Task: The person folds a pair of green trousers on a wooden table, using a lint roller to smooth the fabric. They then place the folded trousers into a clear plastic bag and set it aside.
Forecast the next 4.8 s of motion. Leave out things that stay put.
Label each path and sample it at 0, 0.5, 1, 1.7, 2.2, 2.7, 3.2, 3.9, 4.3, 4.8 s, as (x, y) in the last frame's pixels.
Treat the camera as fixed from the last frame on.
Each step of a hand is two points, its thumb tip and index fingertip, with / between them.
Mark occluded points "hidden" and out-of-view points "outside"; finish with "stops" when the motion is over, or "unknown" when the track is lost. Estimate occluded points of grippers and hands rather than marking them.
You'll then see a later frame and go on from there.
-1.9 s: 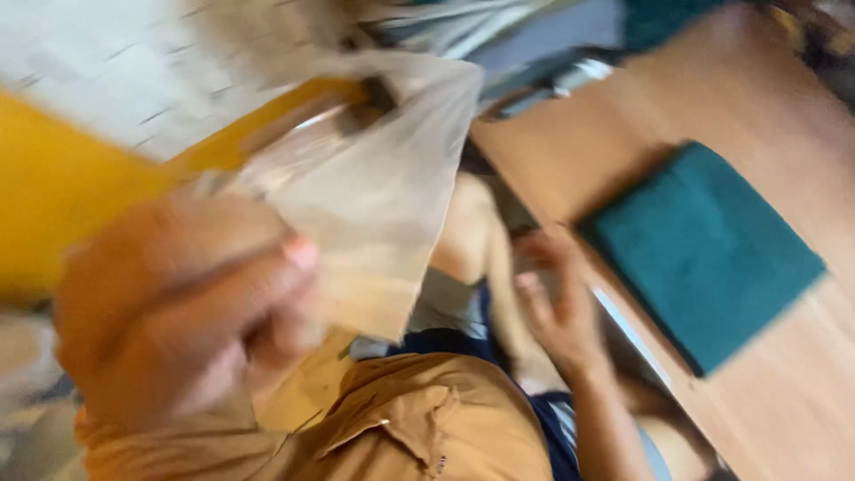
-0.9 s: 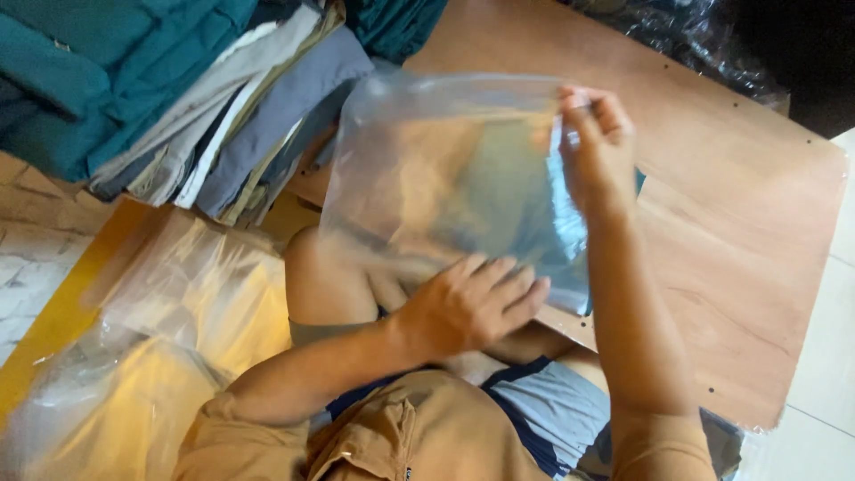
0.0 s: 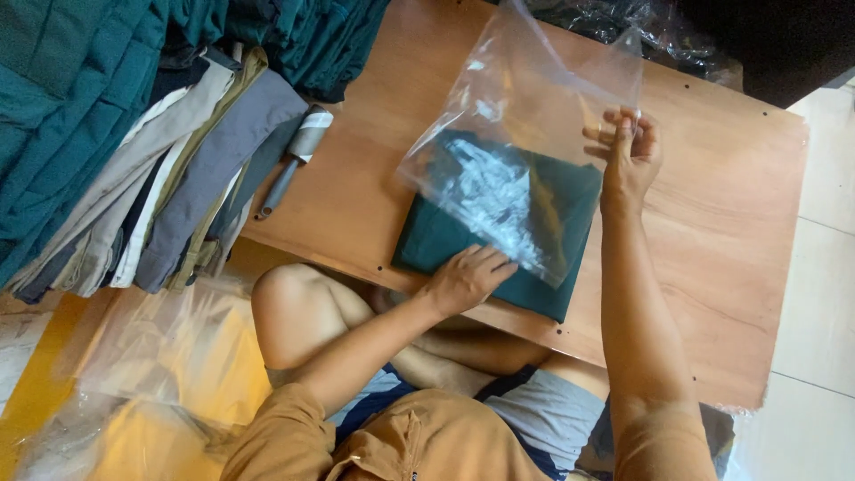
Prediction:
clear plastic bag: (518, 140) (517, 125) (509, 125) stops
folded green trousers: (500, 220) (500, 220) (500, 219) (534, 235) (560, 290) (687, 335) (630, 252) (500, 234) (530, 248) (606, 270)
left hand: (504, 272)/(512, 269) (417, 150)/(387, 135) (428, 201)/(399, 197) (465, 222)/(427, 221) (496, 301)/(472, 293) (513, 346)/(525, 305) (521, 321)/(516, 285) (477, 275)/(495, 288) (522, 374)/(515, 358) (455, 237)/(452, 217)
right hand: (629, 120)/(628, 116) (599, 166)/(626, 157) (562, 257)/(586, 251) (665, 265)/(614, 233) (619, 289)/(641, 286) (728, 357)/(786, 362) (615, 258)/(681, 261) (505, 326)/(497, 338) (559, 279)/(552, 272) (664, 288)/(648, 277)

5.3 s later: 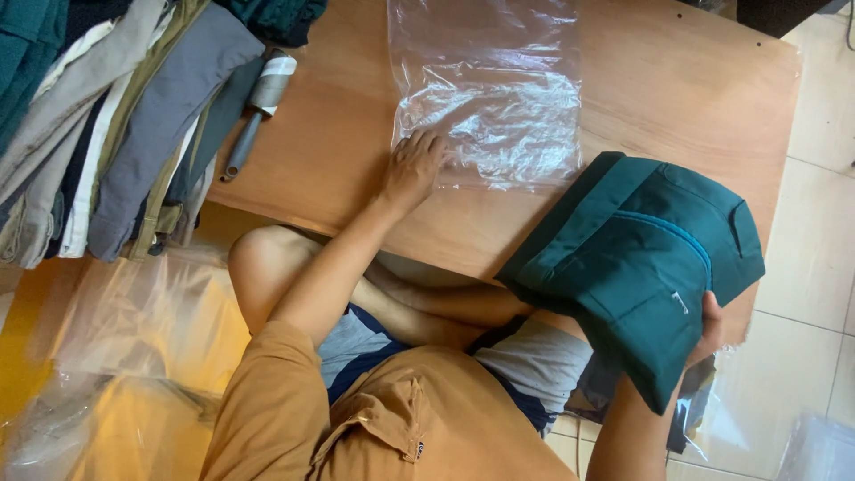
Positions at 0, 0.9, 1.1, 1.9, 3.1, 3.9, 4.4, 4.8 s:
clear plastic bag: (486, 77) (470, 64) (465, 78) (467, 68) (463, 60) (469, 54) (488, 47) (519, 75)
folded green trousers: (641, 261) (536, 265) (547, 238) (538, 197) (527, 225) (507, 207) (539, 215) (539, 215)
left hand: (448, 157)/(441, 154) (465, 140)/(465, 132) (451, 161)/(456, 151) (434, 184)/(421, 179) (421, 163)/(406, 154) (433, 171)/(415, 161) (430, 165)/(420, 154) (433, 190)/(426, 172)
right hand: (696, 293)/(688, 265) (626, 307)/(617, 282) (614, 254)/(605, 237) (598, 234)/(583, 224) (451, 221)/(466, 177) (588, 142)/(613, 132) (602, 148)/(604, 137) (621, 185)/(618, 175)

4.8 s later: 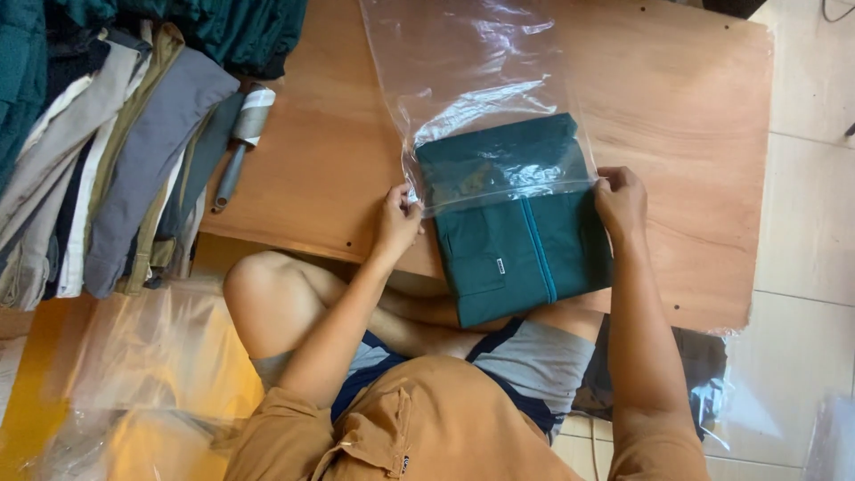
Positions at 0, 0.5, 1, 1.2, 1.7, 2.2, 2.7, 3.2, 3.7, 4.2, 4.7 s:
clear plastic bag: (478, 91) (486, 114) (481, 111) (480, 112) (451, 115) (447, 126) (440, 154) (442, 149) (441, 154) (450, 187) (451, 211)
folded green trousers: (514, 219) (514, 219) (516, 235) (521, 235) (504, 202) (467, 157) (425, 163) (439, 112) (436, 116) (450, 156) (459, 184)
left hand: (417, 206)/(409, 189) (429, 223)/(420, 218) (436, 206)/(425, 205) (449, 194)/(440, 191) (455, 199)/(444, 195) (442, 207)/(432, 197) (401, 243)/(397, 239) (398, 251)/(404, 241) (387, 212)/(381, 215) (382, 240)/(372, 228) (375, 276)/(369, 275)
right hand: (602, 185)/(598, 175) (624, 269)/(652, 267) (544, 289)/(538, 289) (550, 280)/(548, 272) (541, 231)/(539, 218) (505, 198)/(499, 193) (472, 177)/(468, 200) (481, 150)/(441, 165) (571, 239)/(591, 232) (554, 273)/(555, 264) (528, 295)/(531, 289)

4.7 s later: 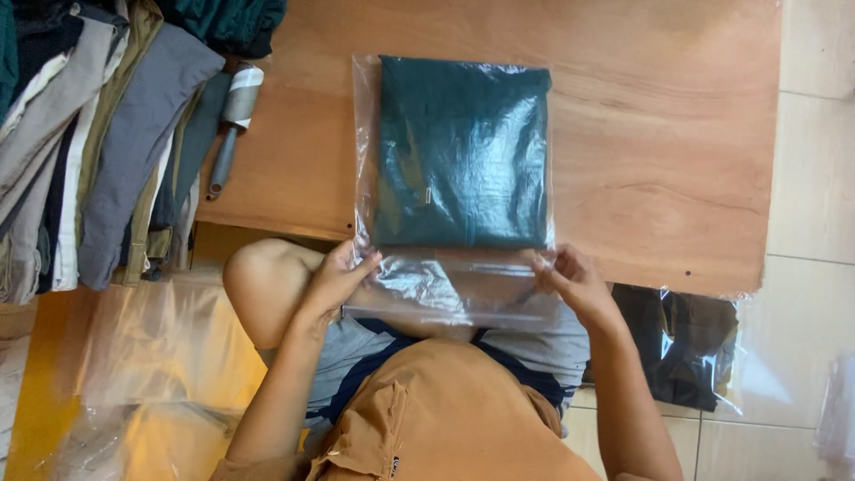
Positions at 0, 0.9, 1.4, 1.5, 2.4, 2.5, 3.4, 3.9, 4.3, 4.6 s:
clear plastic bag: (454, 184) (452, 208) (453, 190) (451, 191) (455, 211) (458, 213) (719, 373) (683, 463) (653, 430) (648, 422)
folded green trousers: (462, 154) (464, 190) (465, 185) (461, 187) (465, 214) (468, 216) (744, 379) (704, 464) (668, 431) (658, 422)
left hand: (380, 256)/(374, 255) (362, 285)/(367, 284) (346, 272)/(355, 272) (342, 259)/(356, 259) (379, 254)/(370, 241) (375, 254)/(367, 238) (668, 338)/(684, 319) (635, 422)/(651, 405) (652, 362)/(653, 359) (606, 324)/(613, 323)
right hand: (538, 266)/(541, 259) (542, 312)/(536, 301) (540, 285)/(532, 287) (545, 269)/(536, 280) (511, 280)/(520, 263) (514, 284)/(524, 265) (666, 440)/(687, 445) outside (626, 480)/outside (615, 465)/(614, 469)

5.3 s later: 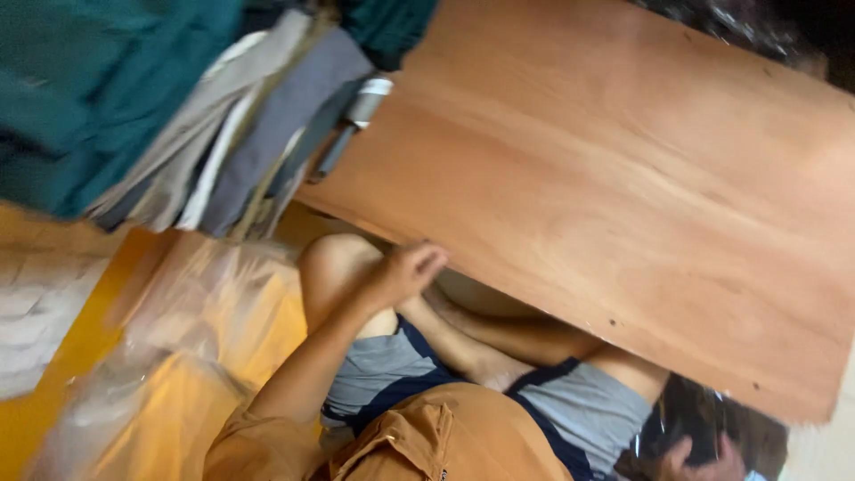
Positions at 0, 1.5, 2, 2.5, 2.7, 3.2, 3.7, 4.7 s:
folded green trousers: (100, 67) outside outside outside (292, 11) (544, 169) (529, 184) (534, 183)
lint roller: (353, 126) (353, 126) (353, 126) (353, 126) (353, 126) (353, 126) (353, 126) (373, 106)
left hand: (443, 261)/(448, 257) (360, 210)/(357, 216) (360, 208)/(356, 215) (353, 210)/(351, 217) (354, 210)/(352, 213) (364, 208)/(363, 209) (462, 199)/(439, 183) (371, 124)/(366, 118)
right hand: (685, 441)/(723, 432) outside unknown

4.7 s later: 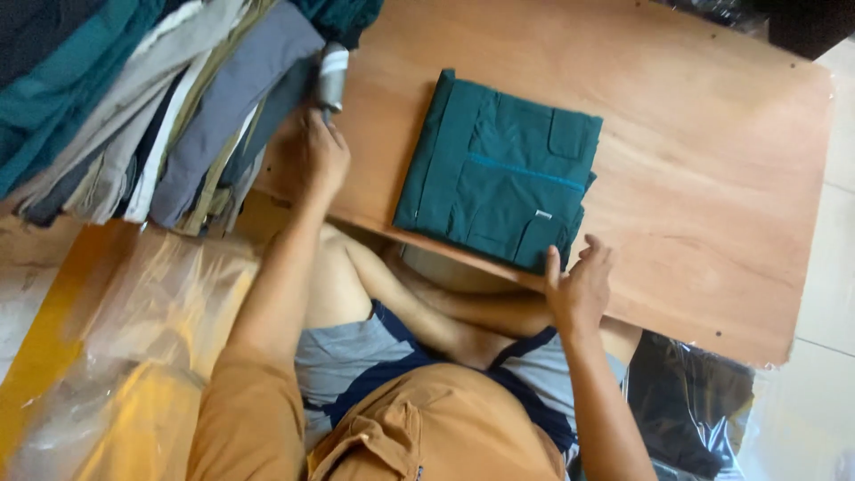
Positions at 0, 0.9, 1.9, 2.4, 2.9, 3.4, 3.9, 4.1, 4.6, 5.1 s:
lint roller: (330, 104) (496, 104) (508, 202) (517, 267) (466, 283) (453, 252) (457, 239) (460, 234) (455, 184) (437, 23)
left hand: (330, 124)/(324, 118) (440, 183)/(423, 153) (426, 183)/(422, 152) (422, 179)/(424, 155) (418, 165)/(424, 152) (428, 175)/(422, 153) (426, 174)/(424, 153) (414, 177)/(416, 159) (409, 180)/(409, 159) (395, 177)/(391, 153)
right hand: (553, 252)/(588, 238) (519, 159)/(524, 144) (515, 244)/(521, 222) (514, 286)/(518, 282) (495, 262)/(507, 248) (490, 263)/(502, 243) (487, 258)/(501, 248) (489, 258)/(500, 249) (498, 235)/(502, 227) (510, 123)/(513, 118)

